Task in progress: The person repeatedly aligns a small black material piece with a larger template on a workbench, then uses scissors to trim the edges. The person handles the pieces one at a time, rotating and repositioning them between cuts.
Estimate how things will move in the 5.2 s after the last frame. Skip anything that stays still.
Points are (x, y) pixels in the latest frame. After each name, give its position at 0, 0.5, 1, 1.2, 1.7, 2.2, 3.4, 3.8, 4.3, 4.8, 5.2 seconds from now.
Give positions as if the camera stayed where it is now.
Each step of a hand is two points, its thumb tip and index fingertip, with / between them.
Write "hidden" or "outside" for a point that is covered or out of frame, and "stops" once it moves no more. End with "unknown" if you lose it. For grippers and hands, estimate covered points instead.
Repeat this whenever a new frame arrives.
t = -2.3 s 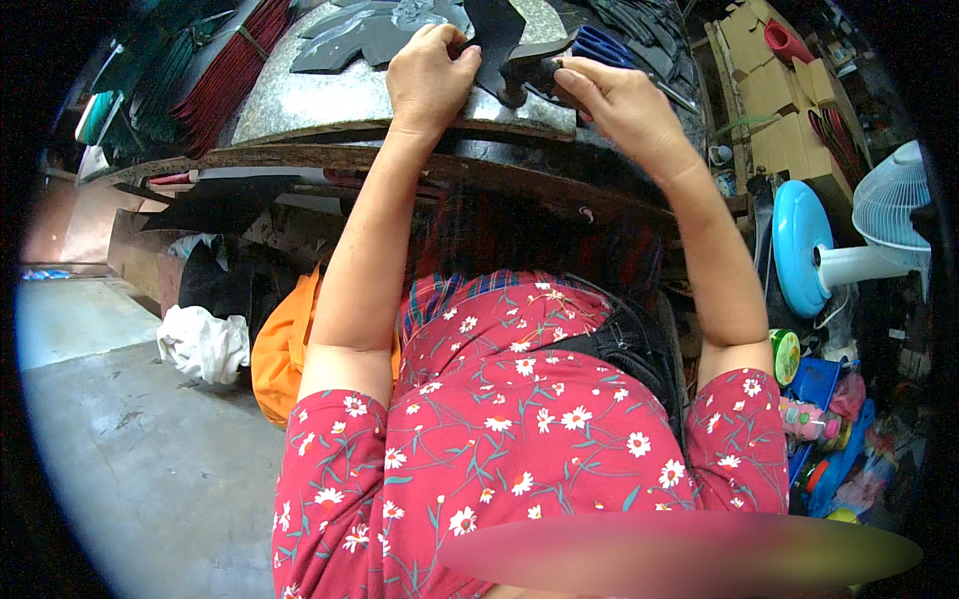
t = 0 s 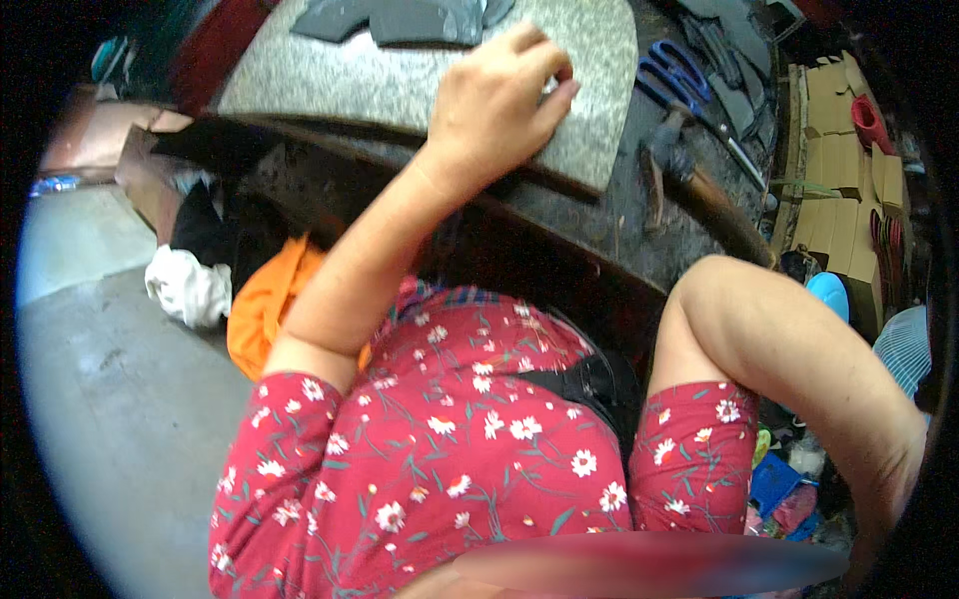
hammer with wooden handle: (692, 180) (692, 180) (692, 180) (692, 180) (692, 180) hidden (691, 179) (755, 195) stops
black leather cutout piece: (408, 18) (408, 18) (396, 7) outside (199, 48) (470, 76) (527, 153) (526, 188) (514, 194) stops
left hand: (575, 88)/(559, 82) (559, 75)/(547, 56) (488, 37)/(445, 4) (437, 1)/outside (161, 52)/(176, 37) (381, 33)/(409, 23) (539, 112)/(568, 90) (554, 126)/(567, 107) (555, 134)/(572, 94) (557, 146)/(567, 118) (558, 151)/(565, 119)

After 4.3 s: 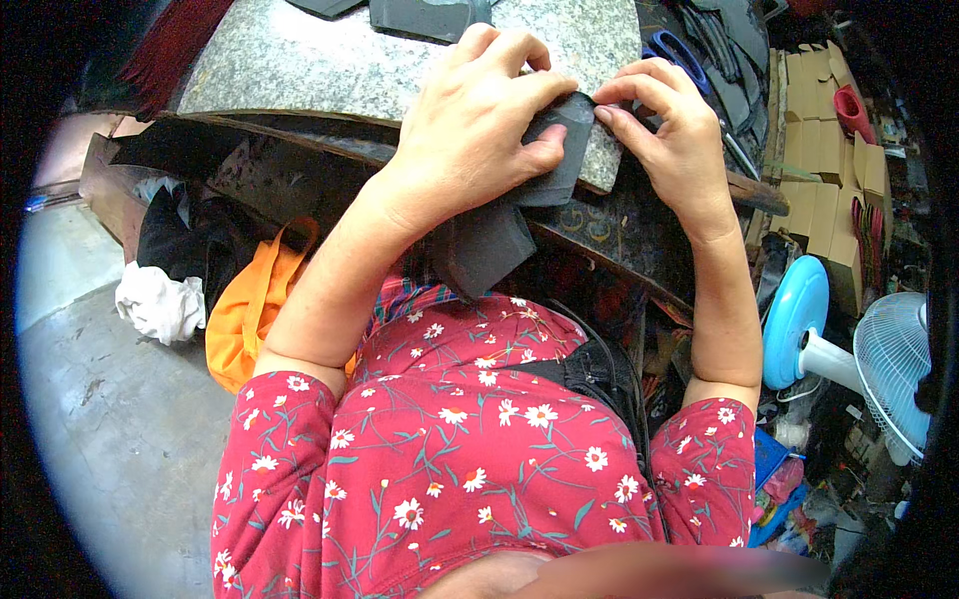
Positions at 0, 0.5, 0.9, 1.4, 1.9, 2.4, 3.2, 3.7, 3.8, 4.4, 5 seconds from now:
blue-handled scissors: (689, 72) (689, 72) (689, 72) (704, 104) (711, 83) (770, 88) (746, 179) (726, 223) (719, 226) (709, 228) (711, 198)
black leather cutout piece: (517, 195) (514, 200) (514, 202) (515, 191) (614, 178) (507, 175) (517, 181) (520, 186) (521, 186) (519, 188) (512, 188)
left hand: (550, 122)/(572, 80) (554, 135)/(567, 106) (554, 141)/(565, 107) (535, 144)/(533, 95) (558, 177)/(587, 162) (543, 121)/(559, 74) (547, 135)/(559, 102) (542, 135)/(568, 100) (546, 138)/(565, 104) (547, 140)/(562, 106) (545, 141)/(544, 106)
right hand: (607, 111)/(606, 93) (607, 123)/(604, 107) (608, 132)/(604, 116) (729, 120)/(726, 100) (737, 134)/(736, 122) (717, 83)/(717, 91) (631, 127)/(655, 125) (635, 155)/(646, 145) (630, 157)/(641, 148) (626, 151)/(635, 146) (623, 129)/(621, 125)

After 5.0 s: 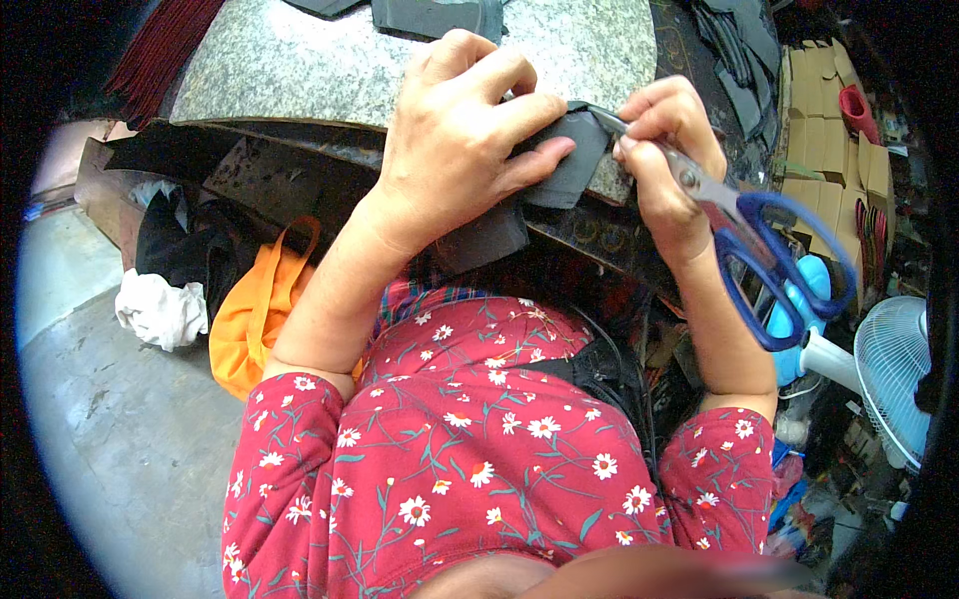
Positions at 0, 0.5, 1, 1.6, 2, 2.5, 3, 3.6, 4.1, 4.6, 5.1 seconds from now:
blue-handled scissors: (722, 205) (703, 225) (700, 217) (718, 194) (711, 199) (702, 206) (715, 183) (708, 188) (703, 194) (708, 154) (732, 43)
black leather cutout piece: (527, 195) (529, 200) (527, 200) (524, 193) (525, 192) (526, 193) (525, 193) (519, 191) (519, 191) (519, 188) (510, 161)
left hand: (556, 142)/(555, 107) (557, 151)/(546, 120) (559, 148)/(548, 114) (542, 131)/(543, 104) (542, 136)/(538, 117) (545, 138)/(542, 116) (537, 136)/(533, 120) (527, 131)/(532, 114) (527, 128)/(528, 114) (528, 123)/(532, 107) (511, 87)/(507, 82)
right hand: (634, 131)/(633, 127) (623, 143)/(625, 144) (612, 147)/(622, 141) (628, 133)/(632, 122) (622, 140)/(627, 137) (609, 144)/(617, 142) (622, 133)/(626, 127) (613, 138)/(619, 131) (604, 139)/(609, 134) (605, 128)/(603, 112) (726, 69)/(738, 85)

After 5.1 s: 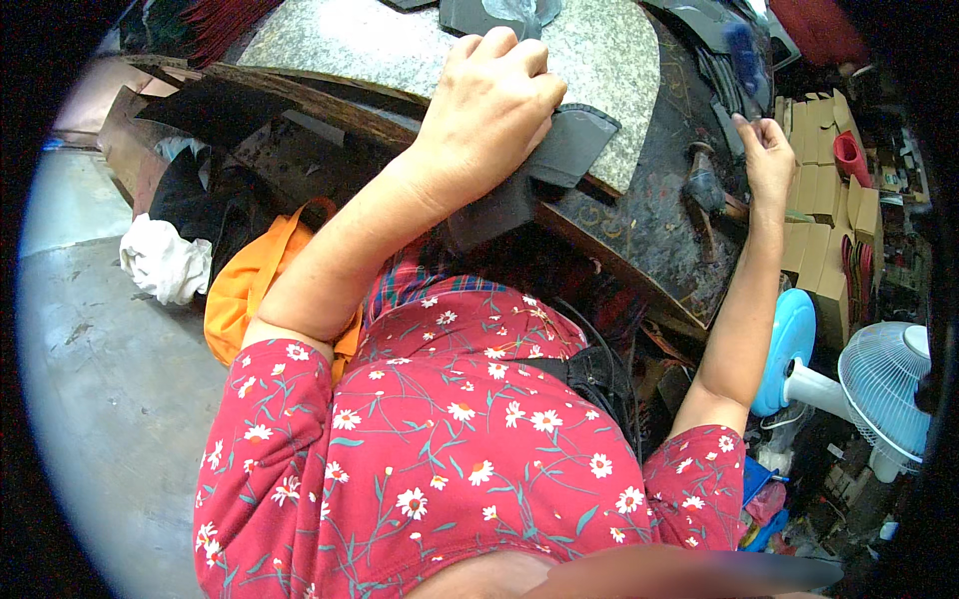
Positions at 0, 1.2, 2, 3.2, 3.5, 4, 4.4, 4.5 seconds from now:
blue-handled scissors: (740, 87) (712, 101) stops
black leather cutout piece: (536, 162) (589, 160) (590, 171) (582, 180) (580, 143) (553, 166) (595, 158) (564, 138)
left hand: (547, 98)/(544, 93) (565, 121)/(562, 104) (579, 118)/(570, 108) (594, 107)/(572, 102) (515, 26)/(523, 24) (572, 123)/(571, 116) (574, 113)/(574, 96) (560, 97)/(565, 75)
right hand: (733, 112)/(743, 128) (607, 123)/(591, 110) (599, 128)/(585, 111) (584, 140)/(576, 117) (615, 116)/(597, 105) (589, 121)/(585, 113) (630, 103)/(619, 112) (651, 107)/(626, 113)

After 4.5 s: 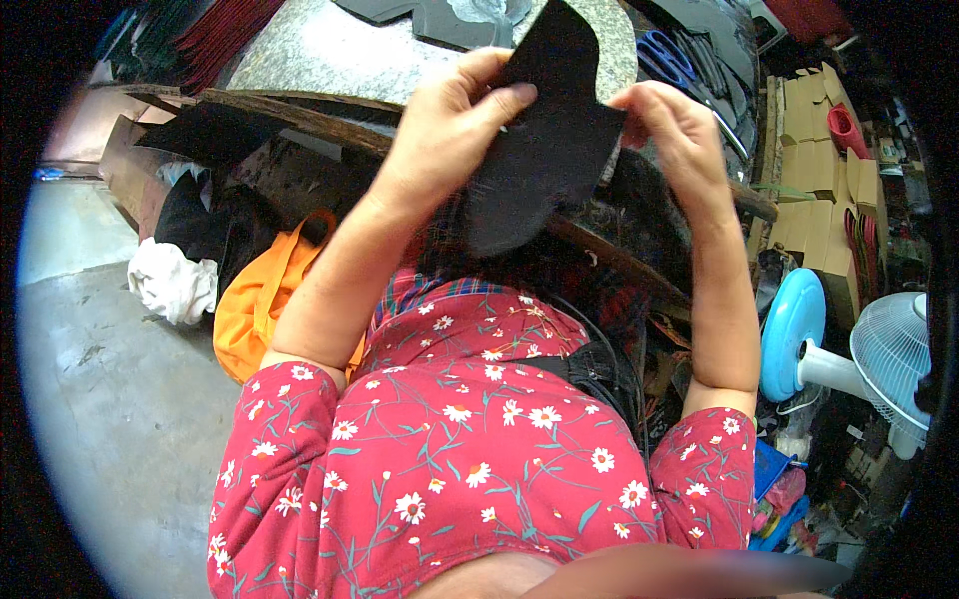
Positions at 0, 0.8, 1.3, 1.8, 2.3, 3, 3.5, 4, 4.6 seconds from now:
hammer with wooden handle: (746, 201) (722, 77) (620, 97) (654, 98) (684, 136) (735, 201) stops
black leather cutout piece: (547, 135) (493, 146) (507, 139) (510, 135) (507, 141) (589, 112) (603, 136) stops
left hand: (537, 94)/(541, 72) (524, 105)/(506, 73) (527, 93)/(506, 67) (514, 85)/(496, 64) (522, 91)/(504, 69) (557, 116)/(552, 85) (507, 65)/(504, 59) (542, 125)/(538, 103) (535, 123)/(528, 109)
right hand: (632, 95)/(608, 104) (736, 110)/(722, 80) (638, 120)/(638, 97) (669, 115)/(672, 92) (696, 151)/(697, 126) (642, 140)/(627, 127) (608, 122)/(594, 110) stops

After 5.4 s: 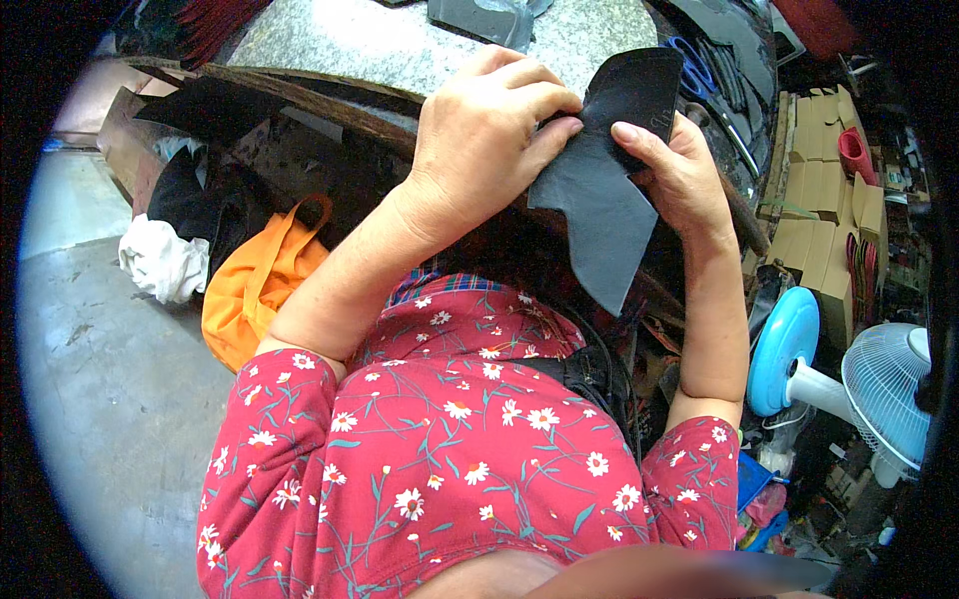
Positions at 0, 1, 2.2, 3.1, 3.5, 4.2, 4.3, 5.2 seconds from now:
hammer with wooden handle: (743, 217) (743, 217) (743, 217) (705, 174) (696, 165) (708, 172) (709, 173) (708, 164)
black leather cutout piece: (602, 165) (575, 170) (551, 165) (523, 86) (496, 67) (581, 117) (582, 118) (595, 121)
left hand: (567, 121)/(567, 104) (564, 117)/(566, 109) (562, 123)/(560, 102) (513, 44)/(503, 23) (453, 26)/(486, 10) (537, 127)/(534, 84) (536, 119)/(533, 89) (541, 105)/(560, 75)
right hand: (614, 125)/(603, 112) (634, 124)/(627, 111) (600, 128)/(591, 120) (634, 153)/(628, 125) (694, 199)/(710, 163) (725, 192)/(726, 168) (722, 184)/(724, 162) (701, 145)/(698, 113)

